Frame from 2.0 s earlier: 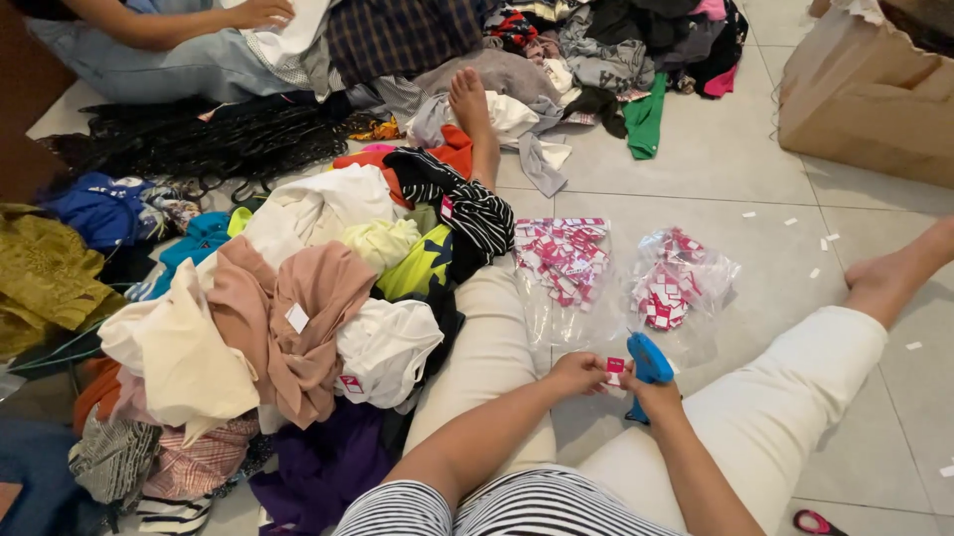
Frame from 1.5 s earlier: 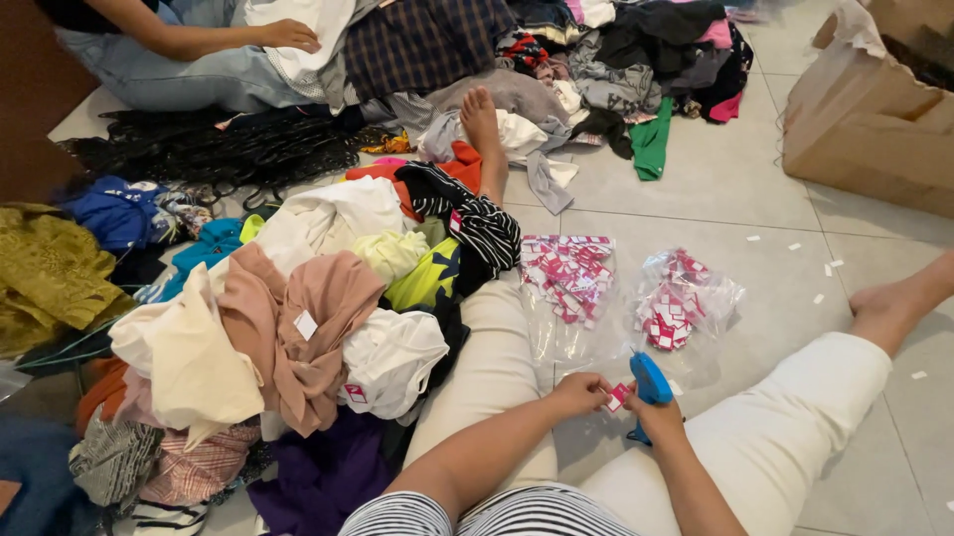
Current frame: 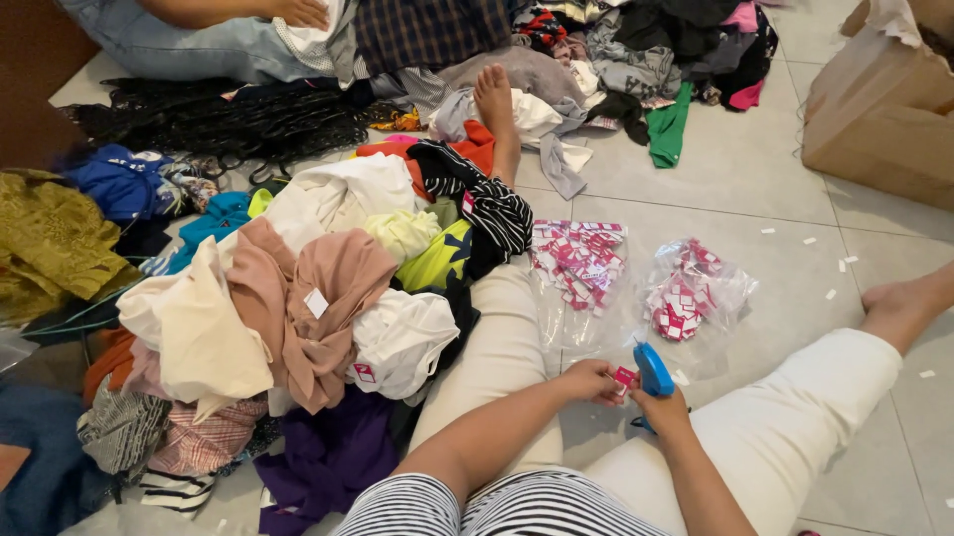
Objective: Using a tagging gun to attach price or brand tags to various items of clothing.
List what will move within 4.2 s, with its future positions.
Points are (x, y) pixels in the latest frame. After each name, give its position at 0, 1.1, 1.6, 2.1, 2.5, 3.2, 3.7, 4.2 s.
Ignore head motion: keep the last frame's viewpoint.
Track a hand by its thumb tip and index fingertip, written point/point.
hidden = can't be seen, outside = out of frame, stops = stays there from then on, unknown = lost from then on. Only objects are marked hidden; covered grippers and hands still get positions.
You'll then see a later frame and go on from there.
blue tagging gun: (651, 374) (662, 382) (645, 382) (638, 385) (636, 386) (620, 378) (617, 366) (614, 369)
small pink and white tag: (625, 381) (607, 374) (600, 375) (601, 383) stops
left hand: (619, 386)/(620, 382) (596, 373)/(600, 371) (592, 378)/(594, 372) (593, 381)/(594, 377) (593, 382)/(594, 380) (594, 384)/(585, 382) (599, 379)/(584, 374) (599, 375)/(587, 372)
right hand: (627, 391)/(631, 380) (637, 377)/(644, 386) (626, 384)/(650, 398) (625, 391)/(649, 400) (622, 394)/(647, 400) (614, 396)/(634, 402) (617, 384)/(626, 397) (613, 388)/(626, 400)

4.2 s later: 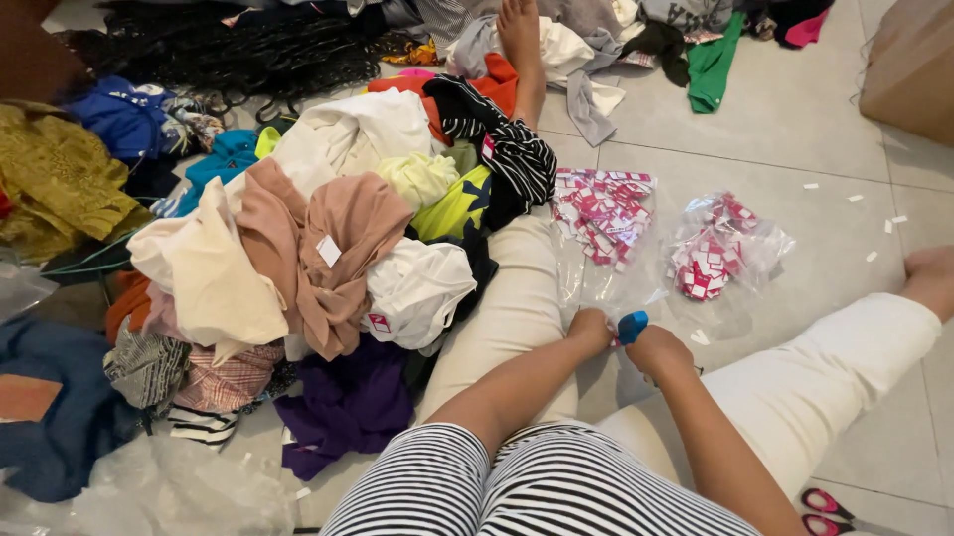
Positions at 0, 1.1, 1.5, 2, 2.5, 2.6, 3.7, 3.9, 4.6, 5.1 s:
blue tagging gun: (634, 328) (636, 331) (649, 346) (663, 339) (670, 336) (670, 335) (669, 334) (679, 333) (675, 335) (754, 314)
small pink and white tag: (614, 341) (612, 341) (618, 335) (612, 334) (619, 337) (619, 341) (639, 333) (641, 329) (642, 331) hidden
left hand: (617, 333)/(604, 330) (618, 348)/(614, 344) (623, 342)/(616, 339) (611, 334)/(610, 334) (626, 340)/(622, 338) (626, 338)/(623, 336) (642, 327)/(636, 320) (642, 323)/(640, 322) (639, 328)/(634, 334) (618, 321)/(623, 331)
right hand: (632, 347)/(644, 359) (635, 349)/(649, 353) (627, 353)/(653, 362) (635, 342)/(656, 350) (644, 346)/(652, 341) (643, 345)/(651, 340) (641, 344)/(646, 340) (649, 340)/(655, 336) (647, 342)/(653, 338) (720, 314)/(731, 316)

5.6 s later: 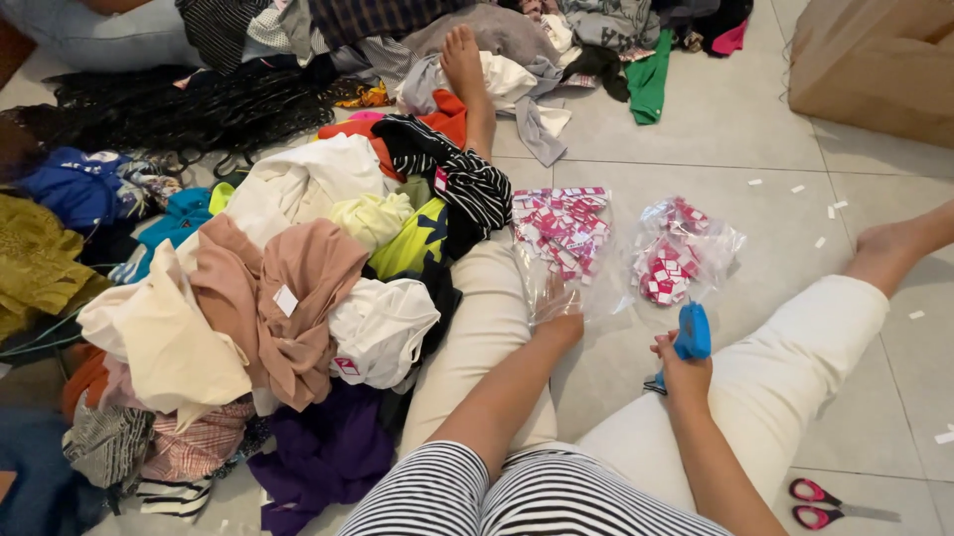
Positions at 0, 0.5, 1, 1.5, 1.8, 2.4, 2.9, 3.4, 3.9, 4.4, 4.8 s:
blue tagging gun: (692, 335) (688, 341) (685, 337) (682, 334) (680, 334) (677, 335) (675, 336) (665, 333) (649, 339) stops
small pink and white tag: hidden hidden hidden hidden hidden hidden hidden (623, 343) (624, 355) (616, 368) (615, 360)
left hand: (577, 303)/(577, 309) (602, 285)/(582, 303) (584, 312)/(582, 289) (591, 304)/(582, 288) (586, 308)/(581, 281) (589, 304)/(579, 271) (608, 294)/(584, 304) (633, 355)/(623, 355) (631, 349)/(628, 369) (613, 377)/(607, 372) (608, 357)/(603, 358)
right hand: (662, 335)/(668, 332) (656, 342)/(664, 339) (653, 339)/(662, 336) (651, 337)/(658, 335) (650, 338)/(657, 336) (647, 340)/(654, 337) (645, 340)/(653, 338) (634, 348)/(639, 338) (628, 361)/(629, 348) (619, 366)/(620, 349) (621, 366)/(623, 352)

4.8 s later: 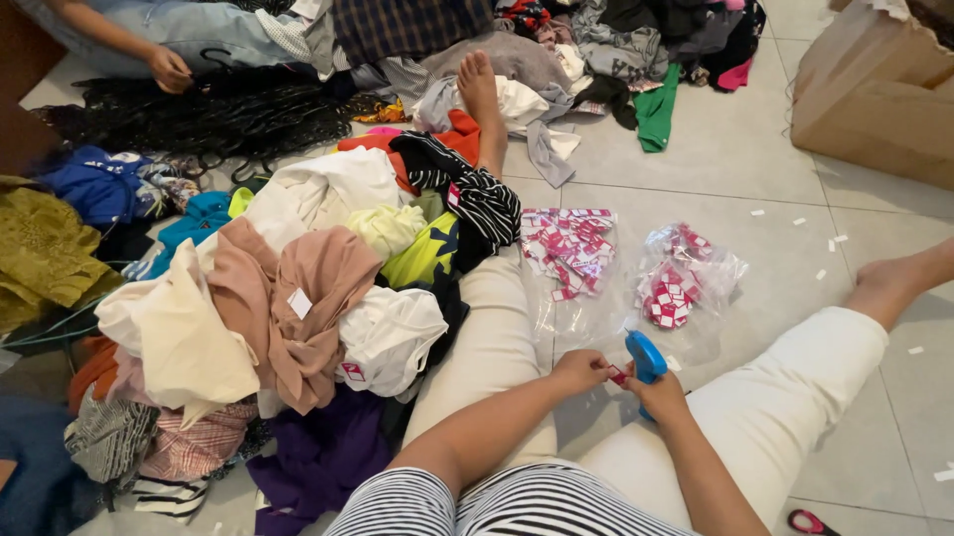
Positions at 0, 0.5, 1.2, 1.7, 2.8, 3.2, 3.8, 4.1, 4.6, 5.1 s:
blue tagging gun: (645, 360) (648, 359) (641, 361) (641, 358) (650, 354) (643, 358) (656, 352) (666, 355) (648, 356) (641, 367)
small pink and white tag: (617, 377) (621, 381) (617, 373) (617, 369) (614, 379) (615, 372) (625, 368) (624, 360) (616, 357) (593, 365)
left hand: (611, 374)/(606, 374) (618, 395)/(610, 393) (612, 360)/(609, 364) (611, 356)/(608, 359) (606, 376)/(606, 380) (611, 372)/(611, 368) (618, 370)/(618, 365) (612, 350)/(612, 346) (613, 364)/(609, 362) (587, 374)/(587, 367)
right hand: (623, 383)/(625, 369) (628, 378)/(632, 371) (623, 386)/(627, 374) (626, 382)/(626, 372) (627, 374)/(635, 366) (625, 377)/(632, 366) (630, 370)/(637, 362) (637, 363)/(643, 356) (620, 368)/(630, 359) (623, 376)/(643, 380)

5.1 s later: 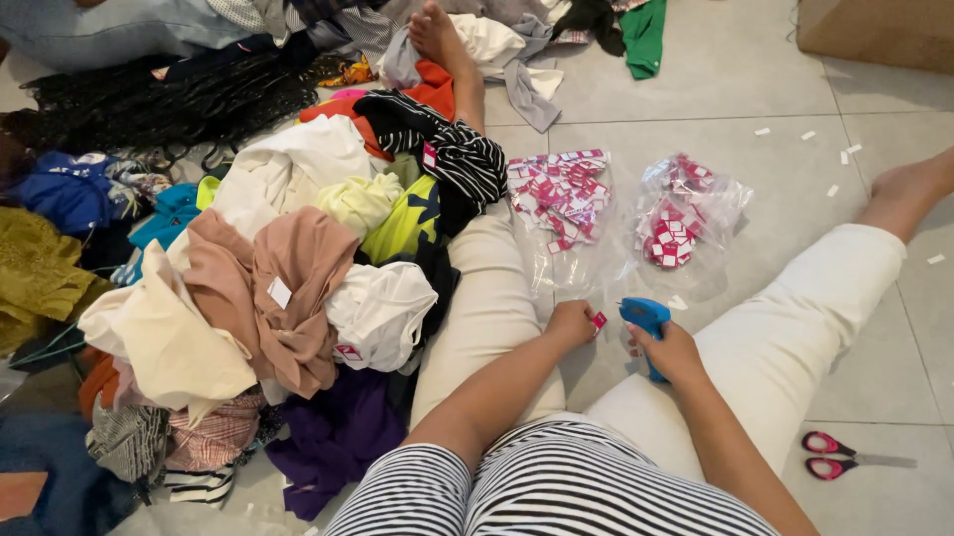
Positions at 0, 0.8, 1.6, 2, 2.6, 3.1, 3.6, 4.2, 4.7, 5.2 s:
blue tagging gun: (645, 319) (628, 320) (626, 318) (619, 309) (613, 308) (613, 309) (612, 309) (628, 320) (653, 311) (709, 311)
small pink and white tag: (598, 320) (595, 325) (594, 324) (592, 327) (596, 327) (599, 330) (600, 329) (599, 310) (588, 292) (596, 296)
left hand: (591, 329)/(591, 322) (588, 326)/(587, 323) (586, 326)/(587, 323) (589, 324)/(582, 323) (594, 329)/(586, 331) (602, 334)/(590, 333) (603, 324)/(598, 326) (603, 311)/(593, 318) (590, 291)/(588, 287) (598, 300)/(595, 287)
right hand: (627, 329)/(649, 331) (612, 327)/(633, 333) (614, 327)/(635, 329) (611, 322)/(633, 320) (605, 324)/(625, 329) (602, 329)/(624, 332) (606, 325)/(624, 333) (616, 327)/(633, 340) (616, 313)/(637, 324) (706, 299)/(688, 302)

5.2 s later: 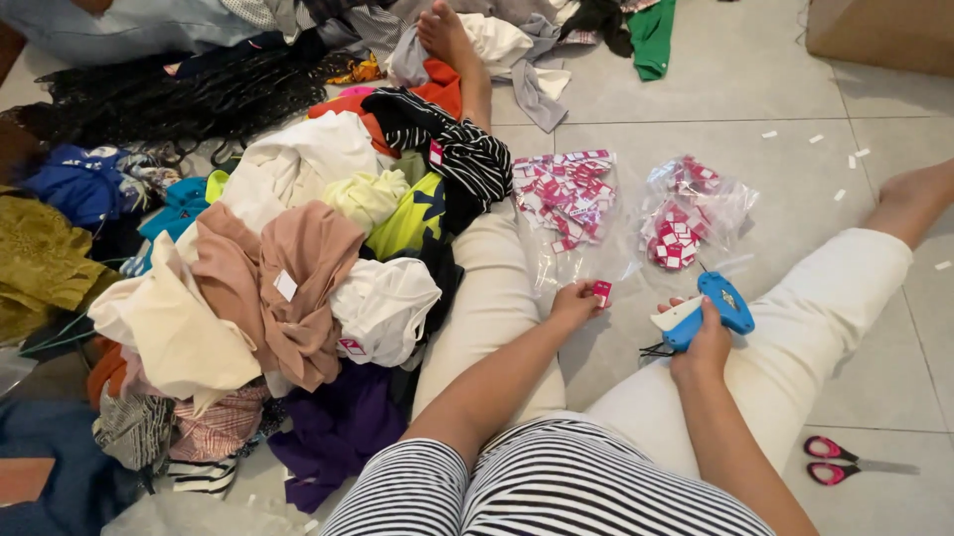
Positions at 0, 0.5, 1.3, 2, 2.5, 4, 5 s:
blue tagging gun: (715, 310) (715, 315) (709, 307) (702, 306) (700, 307) (637, 323) (633, 321)
small pink and white tag: (601, 293) (642, 311) hidden hidden hidden hidden hidden
left hand: (602, 297)/(600, 285) (639, 304)/(639, 305) (571, 274)/(575, 251) (570, 268)/(568, 254) (565, 268)/(566, 269) (586, 328)/(589, 309) (593, 306)/(593, 306)
right hand: (712, 297)/(694, 300) (712, 301)/(696, 303) (704, 294)/(688, 298) (696, 296)/(678, 298) (694, 296)/(677, 299) (614, 327)/(642, 327) (611, 324)/(640, 324)

